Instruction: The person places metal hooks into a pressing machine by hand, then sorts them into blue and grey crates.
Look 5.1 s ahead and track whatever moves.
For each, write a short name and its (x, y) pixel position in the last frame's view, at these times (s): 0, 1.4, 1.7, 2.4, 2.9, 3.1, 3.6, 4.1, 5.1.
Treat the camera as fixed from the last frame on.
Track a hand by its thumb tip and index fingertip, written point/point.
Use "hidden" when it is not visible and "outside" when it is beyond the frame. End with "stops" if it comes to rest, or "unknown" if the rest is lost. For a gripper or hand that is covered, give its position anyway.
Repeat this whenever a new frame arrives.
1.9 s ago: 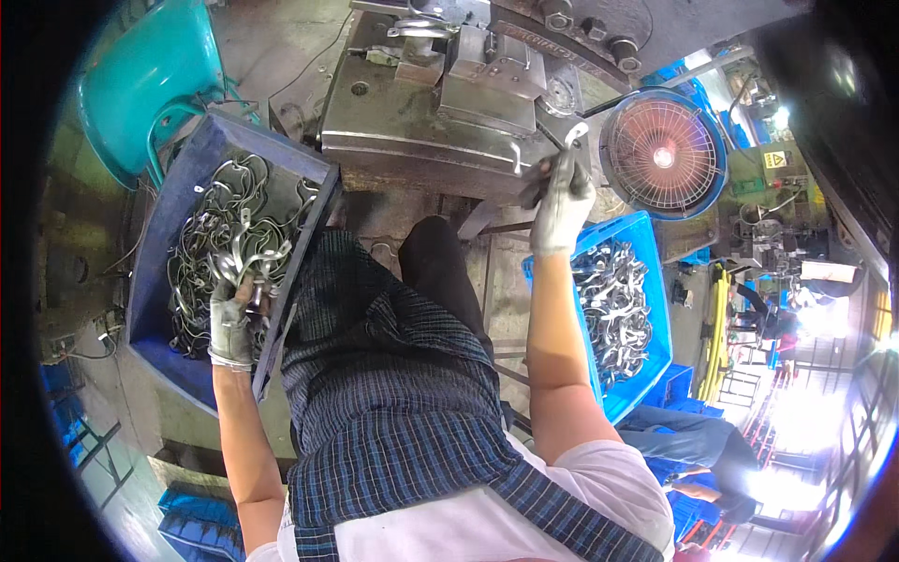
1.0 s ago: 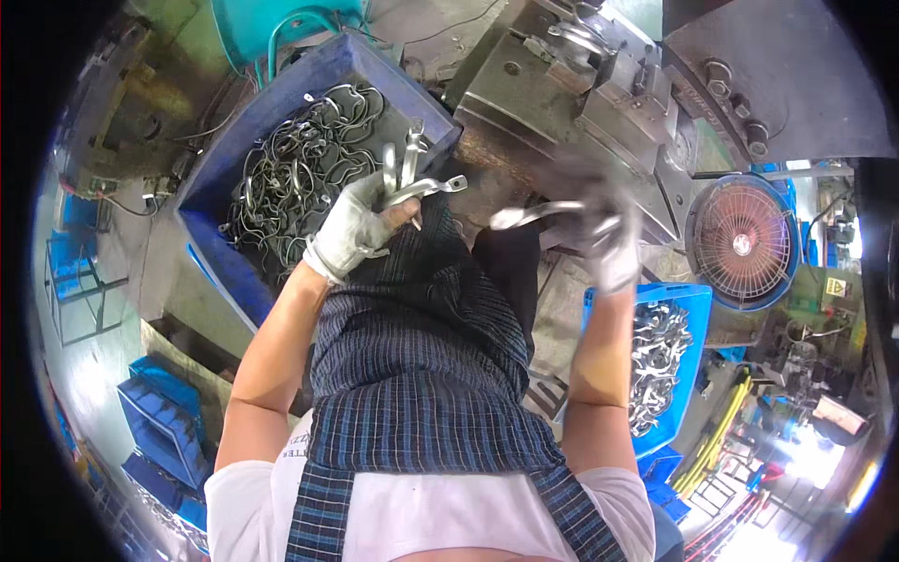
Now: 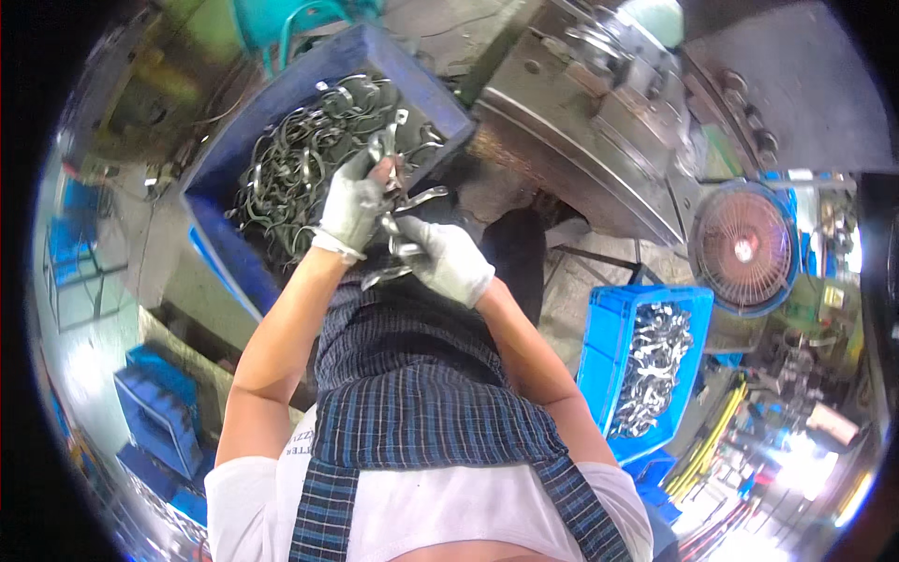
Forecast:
bunch of metal hooks: (399, 247) (495, 232) (481, 214) (638, 167) (605, 243) (485, 270) (629, 178) (632, 184) (623, 193)
bunch of metal hooks: (389, 157) (411, 164) (411, 197) (371, 190) (397, 208) (457, 230) (369, 200) (339, 199) hidden
left hand: (386, 154)/(395, 157) (418, 204)/(418, 190) (410, 199)/(414, 196) (353, 176)/(367, 192) (398, 206)/(389, 212) (468, 228)/(439, 230) (370, 183)/(374, 188) (331, 160)/(335, 170) (343, 209)/(332, 193)
right hand: (408, 243)/(400, 229) (507, 201)/(502, 176) (499, 203)/(492, 185) (641, 168)/(645, 157) (596, 230)/(619, 199) (501, 254)/(505, 209) (633, 181)/(645, 173) (639, 182)/(647, 174) (628, 184)/(641, 174)

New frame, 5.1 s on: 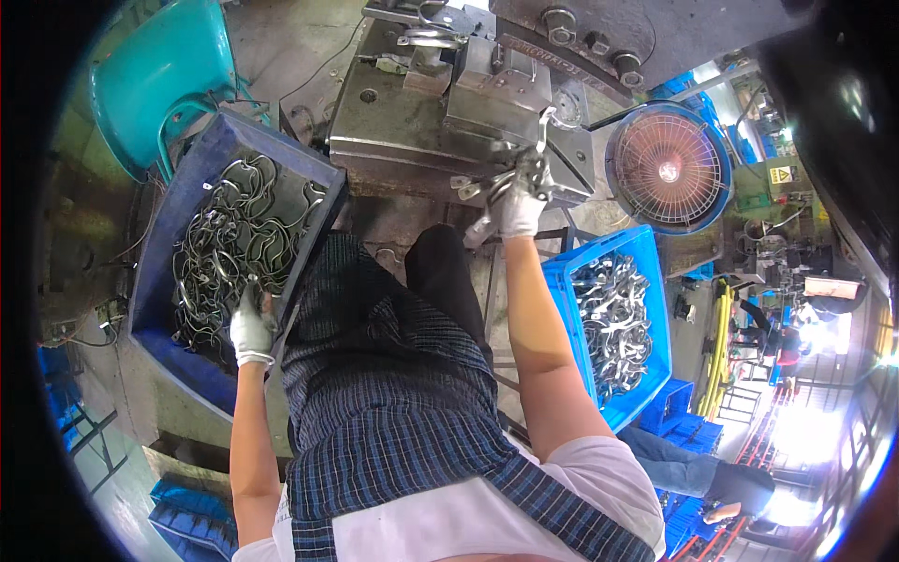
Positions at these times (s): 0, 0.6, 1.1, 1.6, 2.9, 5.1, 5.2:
bunch of metal hooks: (514, 174) (518, 171) (639, 285) hidden hidden hidden hidden
bunch of metal hooks: hidden hidden hidden hidden (186, 297) (221, 285) (223, 295)
bunch of metal hooks: hidden hidden hidden hidden hidden (333, 229) (402, 204)
left hand: (265, 293)/(252, 281) (271, 305)/(268, 309) (265, 367)/(266, 366) (405, 236)/(439, 262) (206, 289)/(186, 285) (219, 286)/(226, 276) (217, 296)/(223, 295)
right hand: (516, 163)/(526, 148) (517, 150)/(525, 137) (656, 279)/(672, 274) (459, 228)/(433, 244) (458, 290)/(449, 277) (340, 245)/(339, 263) (411, 228)/(397, 250)

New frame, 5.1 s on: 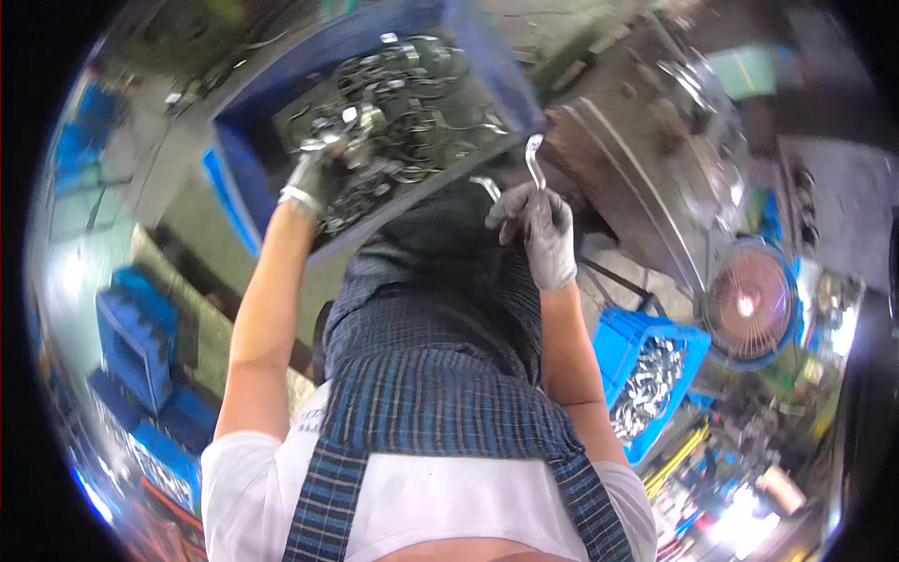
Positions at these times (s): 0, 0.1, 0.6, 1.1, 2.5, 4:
bunch of metal hooks: (340, 138) (331, 149) (357, 155) (342, 166) (351, 151) (313, 189)
bunch of metal hooks: (528, 171) (603, 198) (710, 214) (706, 219) (692, 219) (555, 177)
left hand: (339, 138)/(350, 133) (326, 145)/(330, 149) (341, 142)/(355, 146) (322, 118)/(343, 124) (355, 148)/(355, 143) (312, 148)/(320, 142)
right hand: (530, 191)/(507, 203) (603, 224)/(568, 229) (706, 220)/(679, 218) (698, 217)/(690, 216) (695, 225)/(698, 215) (569, 176)/(567, 158)

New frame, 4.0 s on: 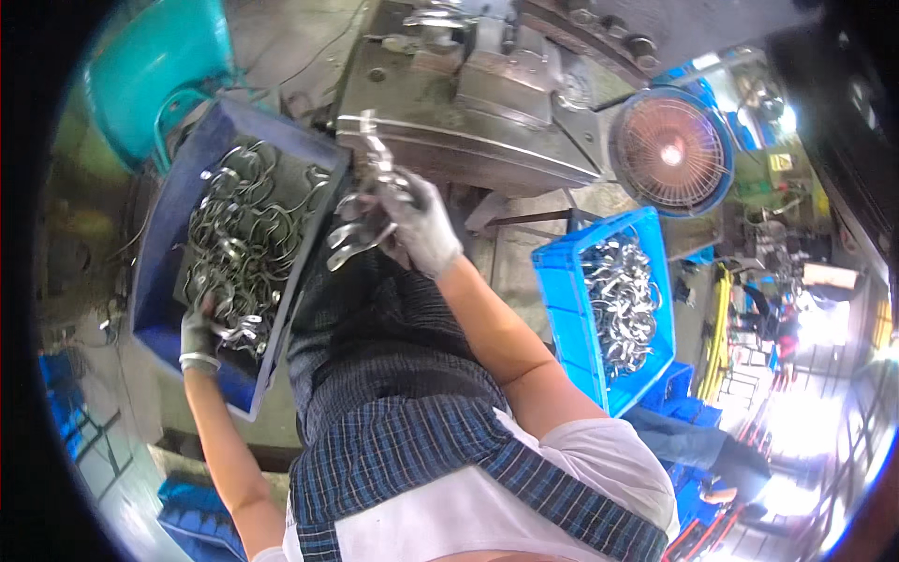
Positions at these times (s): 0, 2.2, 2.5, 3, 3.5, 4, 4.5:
bunch of metal hooks: (232, 323) (230, 269) (236, 262) (246, 250) (246, 244) (244, 239) (243, 257)
bunch of metal hooks: (371, 197) (515, 193) (538, 148) (537, 152) (467, 180) (292, 252) (536, 176)
left hand: (209, 294)/(214, 283) (240, 280)/(241, 272) (243, 268)/(243, 263) (242, 262)/(254, 253) (247, 244)/(254, 232) (248, 244)/(253, 232) (246, 256)/(250, 256)
right hand: (378, 188)/(374, 172) (520, 178)/(523, 165) (542, 139)/(545, 127) (541, 131)/(542, 122) (464, 153)/(474, 112) (297, 243)/(277, 222) (543, 160)/(550, 145)

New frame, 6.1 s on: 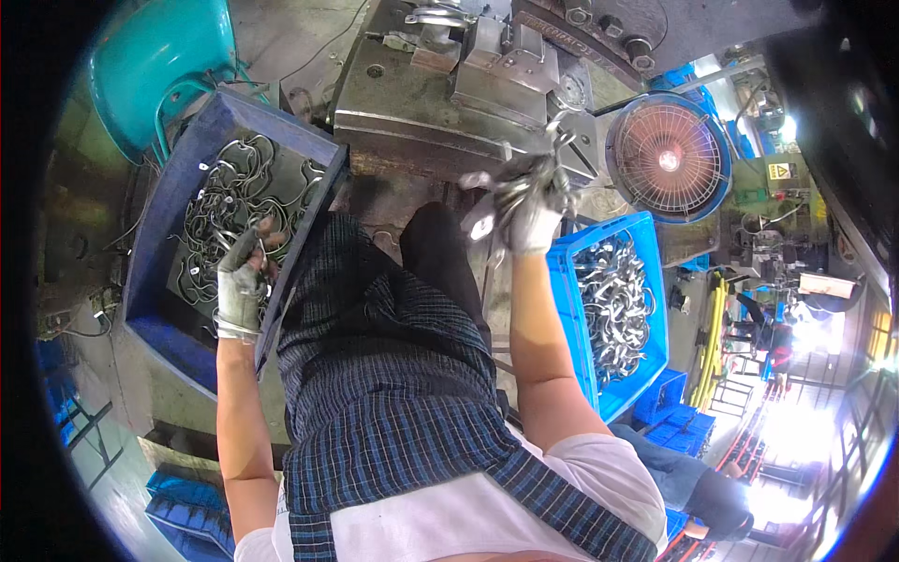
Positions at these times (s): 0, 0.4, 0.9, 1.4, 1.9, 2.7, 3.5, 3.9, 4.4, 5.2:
bunch of metal hooks: (261, 250) (267, 247) (253, 233) hidden hidden hidden hidden hidden hidden hidden
bunch of metal hooks: (517, 185) (530, 153) (514, 176) (371, 238) (530, 159) (569, 217) (610, 284) hidden hidden hidden
left hand: (261, 248)/(268, 224) (266, 254)/(272, 232) (250, 235)/(245, 210) (295, 209)/(305, 192) (244, 290)/(239, 281) (242, 294)/(237, 290) (206, 290)/(204, 285) (262, 293)/(237, 276) (258, 310)/(251, 291) (255, 329)/(236, 287)
right hand: (528, 164)/(519, 158) (542, 128)/(532, 129) (520, 160)/(514, 151) (380, 230)/(376, 201) (537, 140)/(537, 132) (577, 206)/(588, 194) (600, 290)/(598, 278) (552, 280)/(550, 268) (533, 288)/(530, 280) (522, 288)/(519, 282)

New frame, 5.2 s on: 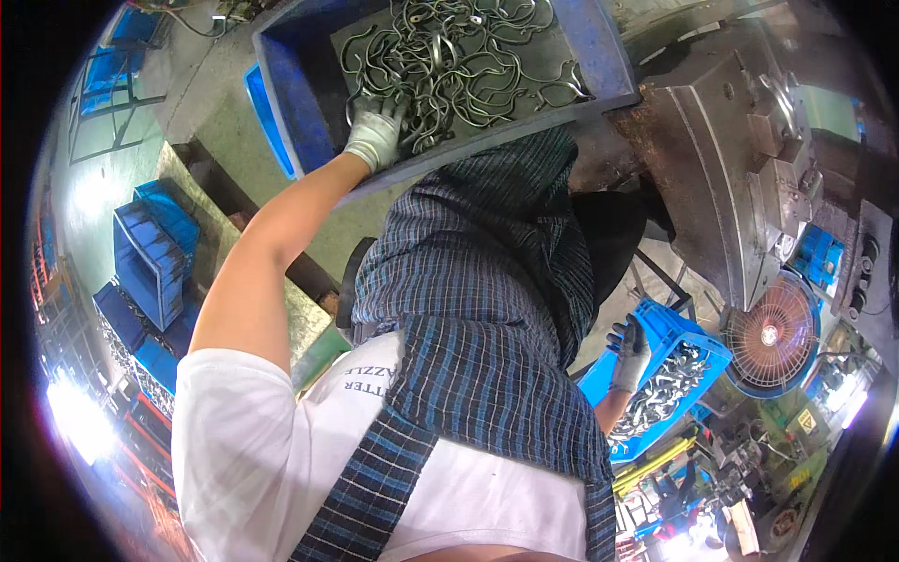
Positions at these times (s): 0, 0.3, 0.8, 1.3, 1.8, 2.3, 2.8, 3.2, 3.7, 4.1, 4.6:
bunch of metal hooks: (385, 110) (407, 103) (417, 87) (420, 87) (424, 67) (462, 51) (475, 47) (484, 45) (443, 51) (432, 49) (477, 43)
small bunch of metal hooks: hidden hidden hidden hidden (712, 197) (775, 254) (766, 245) (603, 162) (474, 100) (651, 194) (757, 246)
left hand: (391, 138)/(410, 90) (405, 118)/(418, 78) (420, 79)/(427, 73) (393, 54)/(428, 54) (418, 55)/(429, 52) (428, 11)/(448, 26) (426, 17)/outside (460, 4)/(484, 25) (450, 8)/(472, 22) (392, 14)/(406, 21) (416, 0)/(440, 10)
right hand: (632, 327)/(629, 317) (623, 324)/(621, 314) (618, 257)/(623, 237) (468, 97)/(478, 83) (699, 231)/(689, 219) (761, 254)/(745, 243) (752, 234)/(757, 230) (629, 131)/(630, 107) (495, 117)/(495, 83) (675, 211)/(651, 194) (753, 245)/(762, 239)

